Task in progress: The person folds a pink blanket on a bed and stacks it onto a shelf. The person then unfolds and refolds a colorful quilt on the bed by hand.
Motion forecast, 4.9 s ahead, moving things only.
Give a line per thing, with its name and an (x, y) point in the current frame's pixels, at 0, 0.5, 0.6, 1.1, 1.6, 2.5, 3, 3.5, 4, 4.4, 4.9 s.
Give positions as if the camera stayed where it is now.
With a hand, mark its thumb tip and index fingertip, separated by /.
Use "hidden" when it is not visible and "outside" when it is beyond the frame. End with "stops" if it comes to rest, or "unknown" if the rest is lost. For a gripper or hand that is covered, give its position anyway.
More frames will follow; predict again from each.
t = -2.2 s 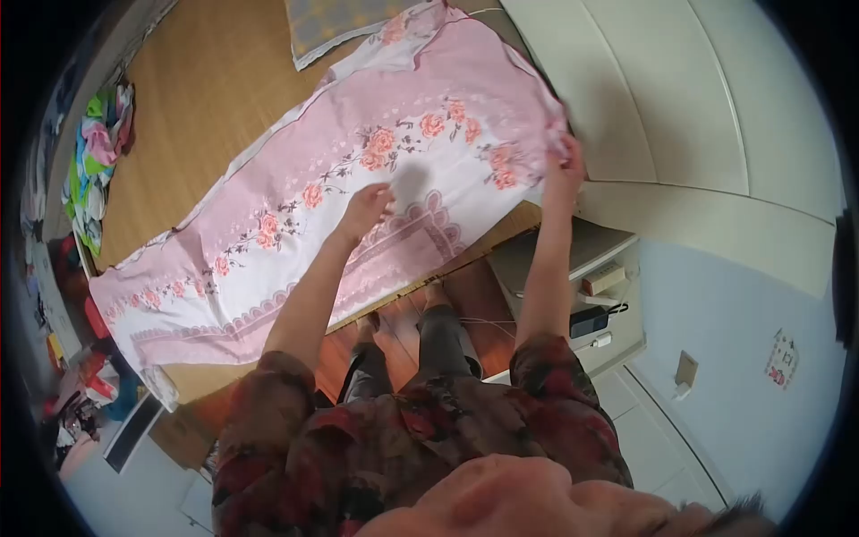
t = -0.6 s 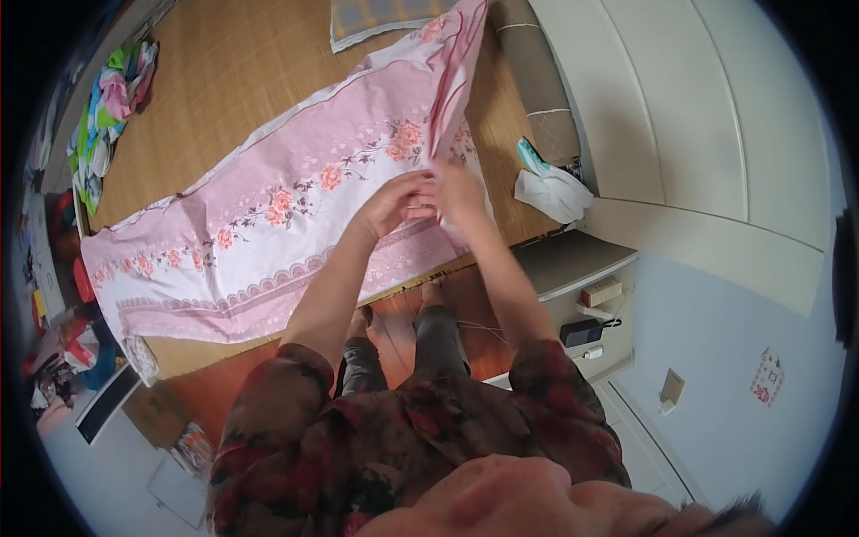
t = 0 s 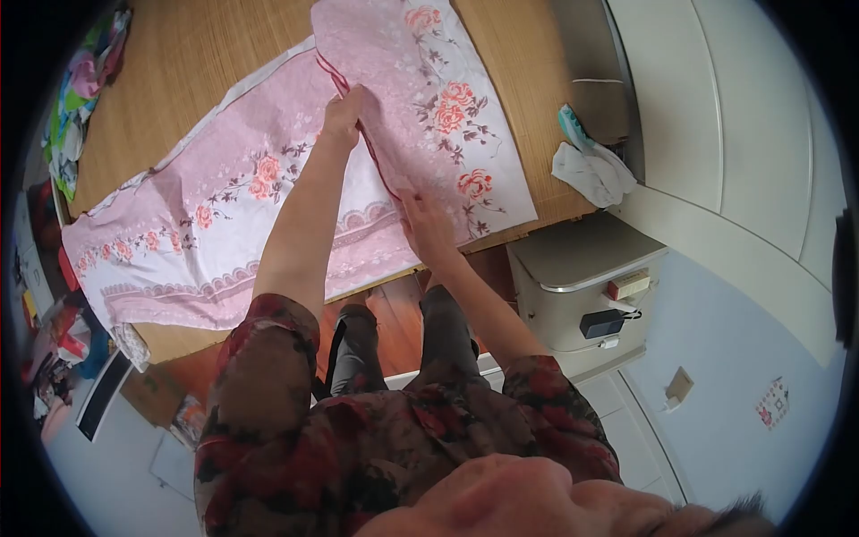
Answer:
pink floral blanket: (329, 181) (338, 176) (348, 175) (350, 178) (338, 184) (301, 192) (293, 200) (229, 231) (220, 242) (225, 237) (239, 228)
left hand: (361, 83)/(362, 88) (377, 49)/(379, 50) (391, 38)/(393, 39) (369, 40)/(366, 37) (410, 168)/(386, 164) (399, 162)/(381, 134) (431, 216)/(420, 197) (320, 193)/(354, 193) (276, 225)/(286, 218) (310, 236)/(310, 236) (337, 247)/(321, 217)
right hand: (406, 218)/(405, 192) (471, 196)/(473, 200) (483, 197)/(484, 203) (489, 196)/(500, 210) (463, 222)/(483, 214) (513, 174)/(541, 164) (499, 184)/(501, 179) (365, 245)/(359, 208) (316, 271)/(309, 250) (319, 179)/(323, 146) (343, 164)/(348, 136)

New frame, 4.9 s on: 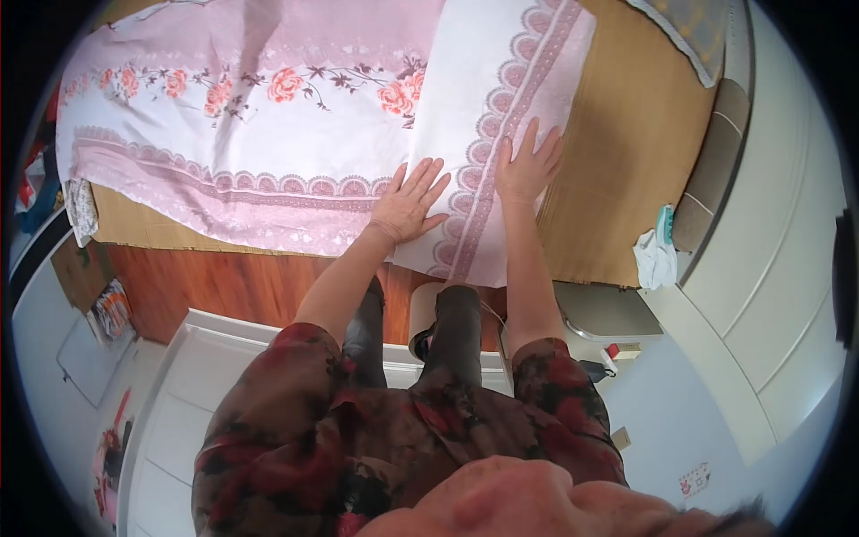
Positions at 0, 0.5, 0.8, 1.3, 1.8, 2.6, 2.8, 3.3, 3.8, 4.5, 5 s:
pink floral blanket: (329, 128) (331, 116) (340, 114) (412, 110) (371, 104) (355, 97) (342, 91) (300, 98) (274, 95) (283, 90) (194, 101)
left hand: (444, 217)/(446, 176) (454, 200)/(456, 157) (459, 200)/(463, 159) (440, 149)/(429, 110) (392, 188)/(383, 151) (425, 215)/(423, 173) (425, 212)/(423, 170) (418, 213)/(418, 171) (423, 298)/(411, 240) (237, 210)/(213, 198) (268, 264)/(246, 223)
right hand: (509, 141)/(536, 122) (549, 108)/(575, 115) (547, 121)/(556, 121) (669, 194)/(679, 182) (602, 199)/(633, 163) (486, 141)/(513, 115) (484, 138)/(506, 112) (534, 165)/(550, 161) (522, 186)/(536, 165) (507, 207)/(514, 202) (483, 208)/(510, 187)

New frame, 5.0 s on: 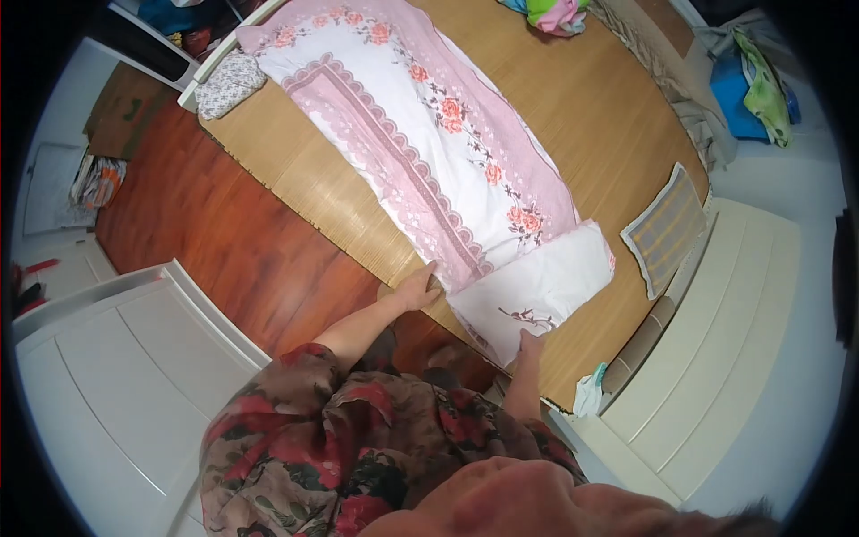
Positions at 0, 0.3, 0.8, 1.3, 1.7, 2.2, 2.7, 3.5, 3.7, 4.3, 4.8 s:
pink floral blanket: (436, 161) (435, 159) (425, 123) stops
left hand: (438, 290)/(433, 259) (416, 278)/(404, 245) (415, 373)/(395, 337) (368, 349)/(350, 312) (343, 325)/(329, 282) (259, 300)/(241, 266) (153, 255)/(146, 230) (101, 150)/(99, 138) (103, 142)/(103, 129) (105, 87)/(112, 72) (128, 45)/(139, 30)
right hand: (526, 327)/(540, 323) (529, 325)/(539, 321) (473, 337)/(475, 318) (476, 340)/(478, 325) (435, 343)/(441, 330) (374, 272)/(377, 259) (276, 224)/(284, 211) (165, 125)/(172, 119) (153, 109)/(159, 103) (193, 143)/(203, 140) (176, 70)/(186, 68)

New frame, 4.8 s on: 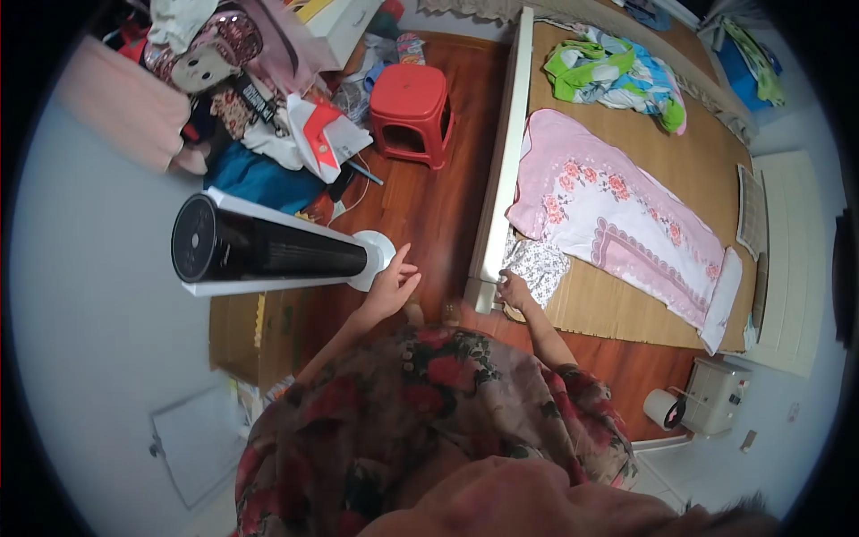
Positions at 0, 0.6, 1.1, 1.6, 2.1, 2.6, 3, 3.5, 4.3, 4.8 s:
green, blue and white quilt: (617, 78) (617, 78) (617, 78) (617, 78) (607, 90) (633, 119) (637, 134) (645, 133) stops
red plastic stool: (411, 113) (411, 113) (411, 113) (411, 113) (417, 105) (407, 114) (409, 119) (407, 117) (498, 0) (639, 124)
left hand: (417, 278)/(407, 247) (444, 163)/(441, 137) (493, 98)/(492, 82) (519, 61)/(516, 51) (465, 68)/(465, 61) (449, 78)/(445, 75) (448, 83)/(440, 82) (444, 90)/(428, 91) outside (590, 34)/(595, 46)
right hand: (496, 284)/(499, 276) (508, 265)/(514, 258) (561, 160)/(569, 155) (586, 66)/(597, 53) (578, 64)/(586, 56) (618, 116)/(619, 122) (626, 137)/(629, 145) (570, 134)/(581, 133) (536, 223)/(546, 226) (624, 214)/(634, 222)

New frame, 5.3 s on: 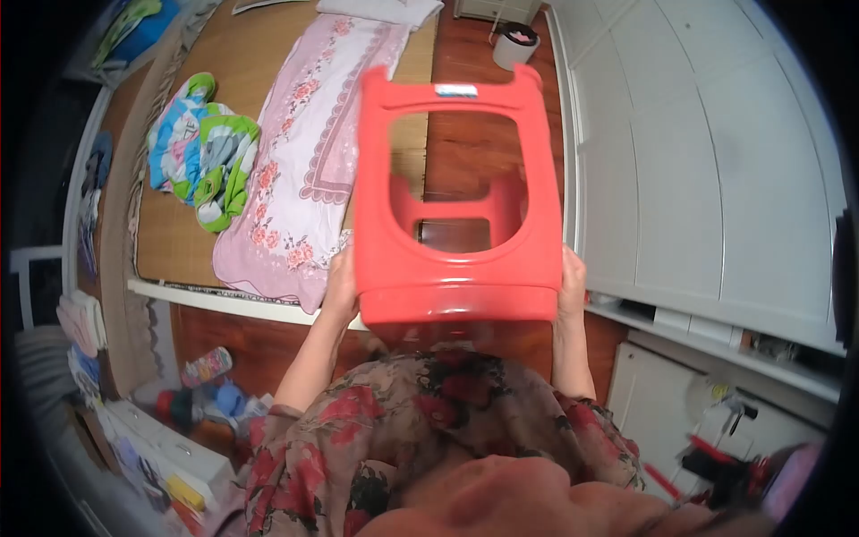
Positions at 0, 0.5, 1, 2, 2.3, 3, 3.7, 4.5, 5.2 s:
pink floral blanket: (311, 148) (311, 148) (311, 148) (311, 148) (311, 148) (311, 148) (339, 114) (384, 78) (438, 88)
red plastic stool: (459, 208) (544, 188) (512, 124) (515, 105) (511, 95) (454, 91) (454, 91) hidden hidden
left hand: (351, 237)/(374, 242) (421, 251)/(417, 240) (487, 195)/(480, 191) (435, 136)/(429, 135) (398, 133)/(390, 132) (384, 112)/(371, 132) (336, 131)/(317, 140) (479, 60)/(464, 51) (567, 64)/(555, 58)
right hand: (561, 245)/(540, 242) (608, 184)/(591, 185) (559, 112)/(548, 117) (541, 103)/(549, 102) (496, 103)/(499, 96) (426, 1)/outside (417, 18)/(416, 18) (471, 47)/(470, 53) (508, 39)/(501, 44)

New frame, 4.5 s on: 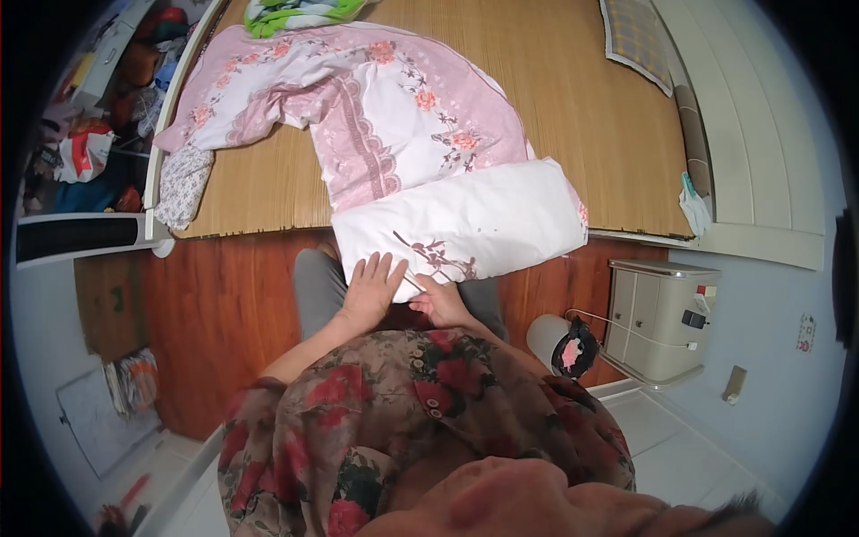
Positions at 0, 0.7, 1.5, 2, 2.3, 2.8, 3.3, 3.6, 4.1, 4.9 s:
pink floral blanket: (403, 154) (365, 239) (364, 237) (366, 229) (369, 223) (347, 175) (346, 169) (355, 181) (362, 194) (381, 139)
left hand: (388, 290)/(403, 262) (345, 441)/(363, 423) (319, 425)/(329, 411) (305, 284)/(292, 277) (312, 298)/(311, 304) (229, 147)/(237, 165) (299, 153)/(300, 150) (278, 158)/(285, 161) (330, 128)/(321, 120) (282, 175)/(266, 161)
right hand: (420, 275)/(414, 275) (454, 341)/(451, 328) (497, 296)/(510, 281) (501, 320)/(510, 301) (494, 289)/(504, 259) (392, 106)/(416, 107) (449, 204)/(445, 196) (414, 95)/(430, 99) (369, 157)/(366, 147) (465, 155)/(470, 138)

